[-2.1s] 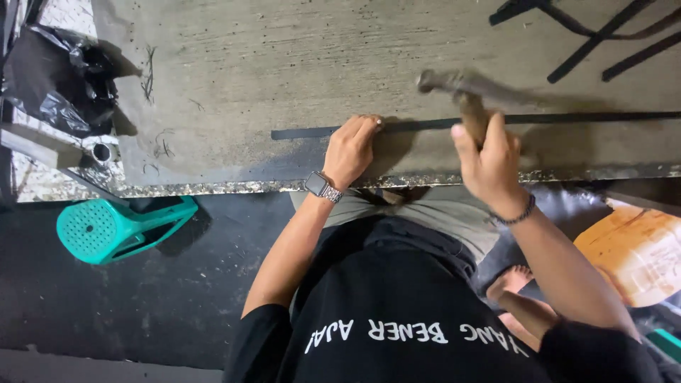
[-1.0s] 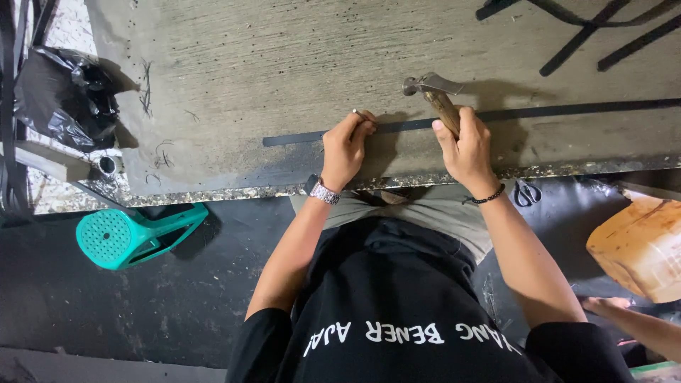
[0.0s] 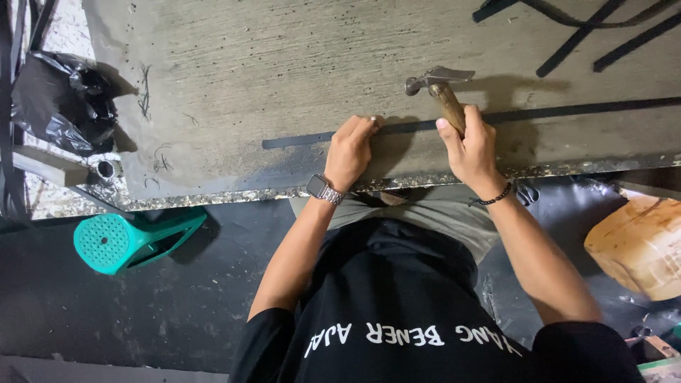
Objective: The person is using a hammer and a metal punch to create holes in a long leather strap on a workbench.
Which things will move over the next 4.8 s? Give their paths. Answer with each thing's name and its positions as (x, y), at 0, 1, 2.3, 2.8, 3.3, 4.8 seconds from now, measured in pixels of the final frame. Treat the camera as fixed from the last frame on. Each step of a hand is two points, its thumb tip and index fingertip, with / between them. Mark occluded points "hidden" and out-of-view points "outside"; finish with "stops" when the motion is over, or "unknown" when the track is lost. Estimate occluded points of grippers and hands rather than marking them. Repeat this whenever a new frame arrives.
wooden-handled hammer: (445, 94) (454, 126) (459, 97) (457, 97) (457, 96) (515, 164)
thin metal punch: (373, 120) (378, 123) (376, 107) (379, 112) (381, 114) (390, 128)
left hand: (368, 127)/(376, 131) (376, 128)/(382, 127) (385, 109)/(387, 119) (387, 112)/(395, 116) (388, 114)/(396, 118) (387, 127)/(394, 135)
right hand: (442, 122)/(454, 122) (449, 150)/(469, 151) (458, 120)/(470, 126) (457, 120)/(469, 120) (457, 120)/(470, 120) (456, 174)/(476, 175)

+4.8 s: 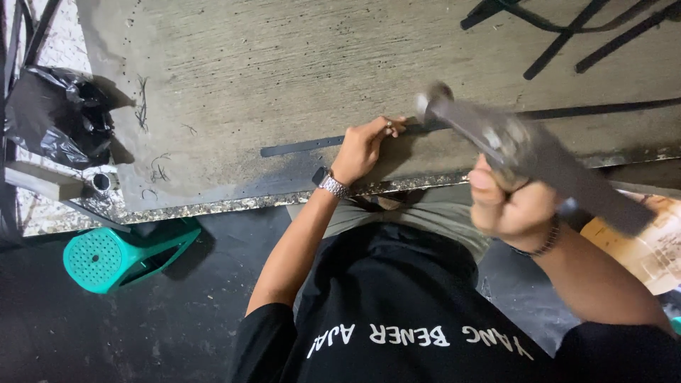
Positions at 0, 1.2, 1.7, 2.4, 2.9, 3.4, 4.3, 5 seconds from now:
wooden-handled hammer: (516, 154) (463, 94) (464, 95) (464, 95) (459, 111) (486, 89) (517, 84) (517, 85)
thin metal punch: (389, 129) (389, 106) (392, 111) (399, 116) (401, 119) (397, 118) stops
left hand: (386, 128)/(394, 136) (394, 110)/(399, 114) (400, 113)/(404, 122) (401, 115)/(408, 123) stops
right hand: (459, 167)/(477, 168) (459, 120)/(457, 132) (460, 121)/(455, 131) (460, 121)/(458, 133) (459, 141)/(475, 141) (479, 119)/(482, 129) (506, 107)/(502, 123) (506, 107)/(502, 122)

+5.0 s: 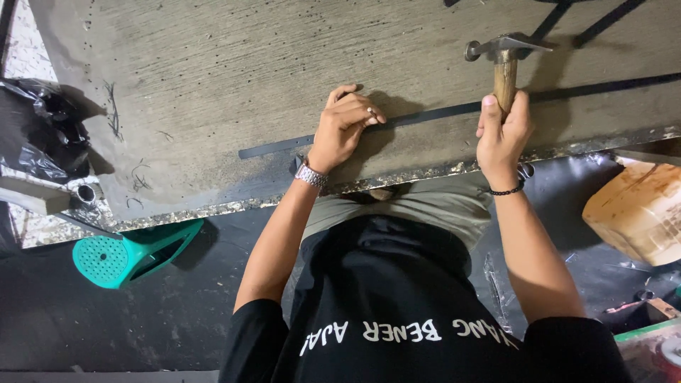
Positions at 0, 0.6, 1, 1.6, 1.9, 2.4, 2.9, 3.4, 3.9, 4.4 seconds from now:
wooden-handled hammer: (505, 70) (506, 69) (506, 69) (506, 68) (499, 66) (493, 71) (427, 133) (492, 110) (465, 136) (454, 85)
thin metal punch: (372, 114) (373, 115) (373, 116) (376, 116) (375, 115) (379, 118) (383, 121) (383, 126) (385, 123) (326, 102)
left hand: (379, 117)/(383, 123) (379, 117)/(382, 123) (379, 118)/(381, 124) (381, 118)/(382, 126) (381, 116)/(378, 127) (381, 118)/(378, 126) (380, 116)/(380, 126) (381, 122)/(381, 128) (375, 119)/(381, 126) (311, 94)/(325, 99)
right hand: (493, 96)/(491, 111) (493, 96)/(490, 110) (493, 96)/(490, 110) (494, 97)/(491, 111) (490, 97)/(485, 110) (483, 103)/(483, 113) (433, 160)/(450, 143) (476, 144)/(491, 158) (459, 162)/(471, 169) (455, 108)/(464, 109)

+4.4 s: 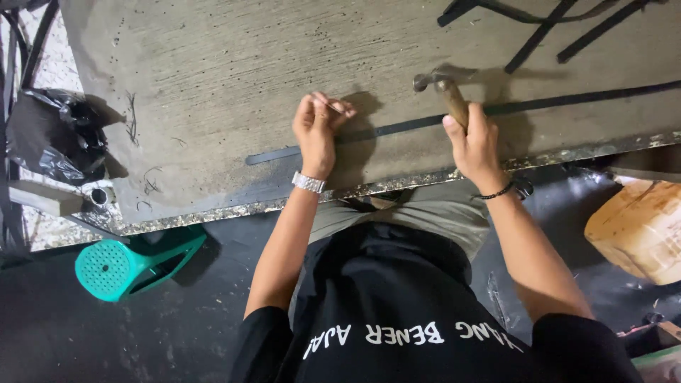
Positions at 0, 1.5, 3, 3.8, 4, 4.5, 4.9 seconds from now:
wooden-handled hammer: (450, 94) (445, 100) (468, 80) (461, 90) (461, 90) (464, 88) (443, 127)
thin metal punch: (331, 106) (382, 114) (358, 108) (393, 107) (393, 107) (399, 112) (402, 116)
left hand: (317, 99)/(330, 104) (383, 118)/(387, 122) (359, 105)/(367, 113) (397, 113)/(397, 119) (396, 113)/(397, 119) (400, 119)/(402, 118) (399, 121)/(402, 126)
right hand: (451, 114)/(461, 116) (444, 123)/(457, 113) (466, 101)/(471, 117) (459, 114)/(468, 119) (459, 114)/(468, 119) (460, 113)/(468, 119) (451, 154)/(466, 145)

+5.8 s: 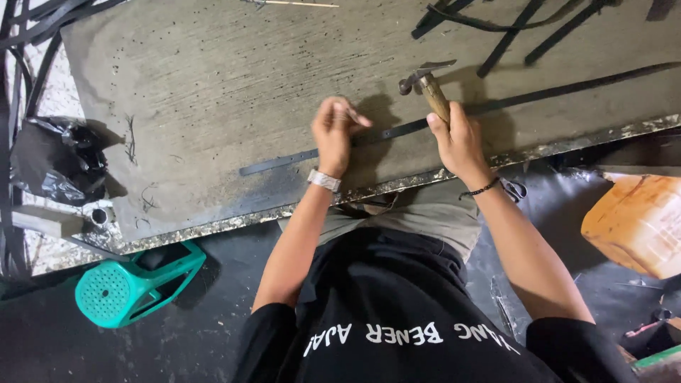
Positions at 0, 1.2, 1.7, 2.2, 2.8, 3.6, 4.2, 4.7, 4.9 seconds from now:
wooden-handled hammer: (432, 91) (440, 73) stops
thin metal punch: (347, 110) (314, 104) stops
long black leather strap: (479, 109) (479, 109) (479, 109) (420, 128) (416, 128) (417, 130) (385, 163) hidden hidden
left hand: (338, 106)/(350, 113) (221, 144)/(227, 137) (223, 143)/(228, 138) (303, 153)/(296, 149) (297, 154)/(294, 149) (298, 155)/(293, 151) (176, 208)/(180, 207) (18, 27)/outside (232, 101)/(232, 91)

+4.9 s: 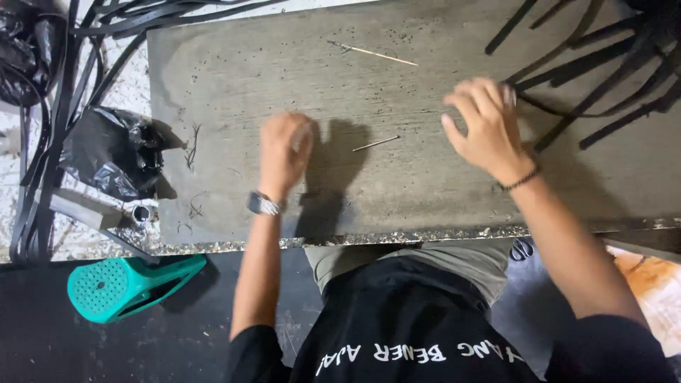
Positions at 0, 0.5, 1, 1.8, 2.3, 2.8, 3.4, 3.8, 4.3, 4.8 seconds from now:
long black leather strap: (585, 103) (585, 103) (585, 103) (538, 138) (508, 148) (487, 142) (483, 148) (470, 190) (476, 191) (472, 178)
left hand: (306, 129)/(309, 120) (356, 163)/(357, 149) (353, 161)/(354, 150) (434, 189)/(438, 187) (449, 202)/(455, 192) (434, 196)/(435, 189) (428, 202)/(430, 196) (352, 232)/(360, 225) (262, 207)/(266, 205) (300, 190)/(307, 182)
right hand: (449, 113)/(452, 100) (556, 153)/(564, 148) (551, 131)/(568, 139) (497, 198)/(494, 197) (439, 227)/(432, 239) unknown

